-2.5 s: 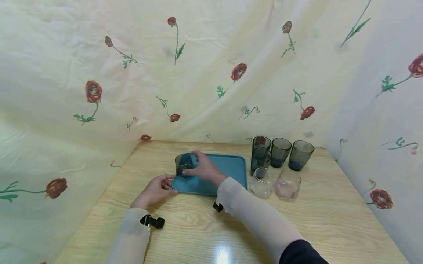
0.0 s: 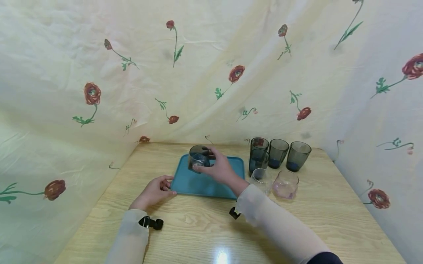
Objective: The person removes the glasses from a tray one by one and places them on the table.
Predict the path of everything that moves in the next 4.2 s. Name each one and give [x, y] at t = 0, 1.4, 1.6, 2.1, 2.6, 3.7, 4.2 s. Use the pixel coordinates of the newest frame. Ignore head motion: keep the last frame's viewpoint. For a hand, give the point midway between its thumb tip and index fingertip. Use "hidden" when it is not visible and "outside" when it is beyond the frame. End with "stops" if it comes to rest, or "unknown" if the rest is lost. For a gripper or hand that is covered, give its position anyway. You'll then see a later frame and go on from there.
short smoky gray faceted glass: [199, 158] [276, 152] [283, 154] [305, 162] [315, 169] [310, 182] hidden
right hand: [205, 156] [281, 153] [291, 154] [313, 160] [324, 166] [318, 180] unknown

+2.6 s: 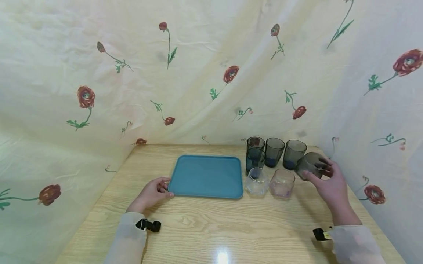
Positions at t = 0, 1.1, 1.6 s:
short smoky gray faceted glass: [310, 166] [306, 180] hidden
right hand: [319, 164] [314, 178] unknown

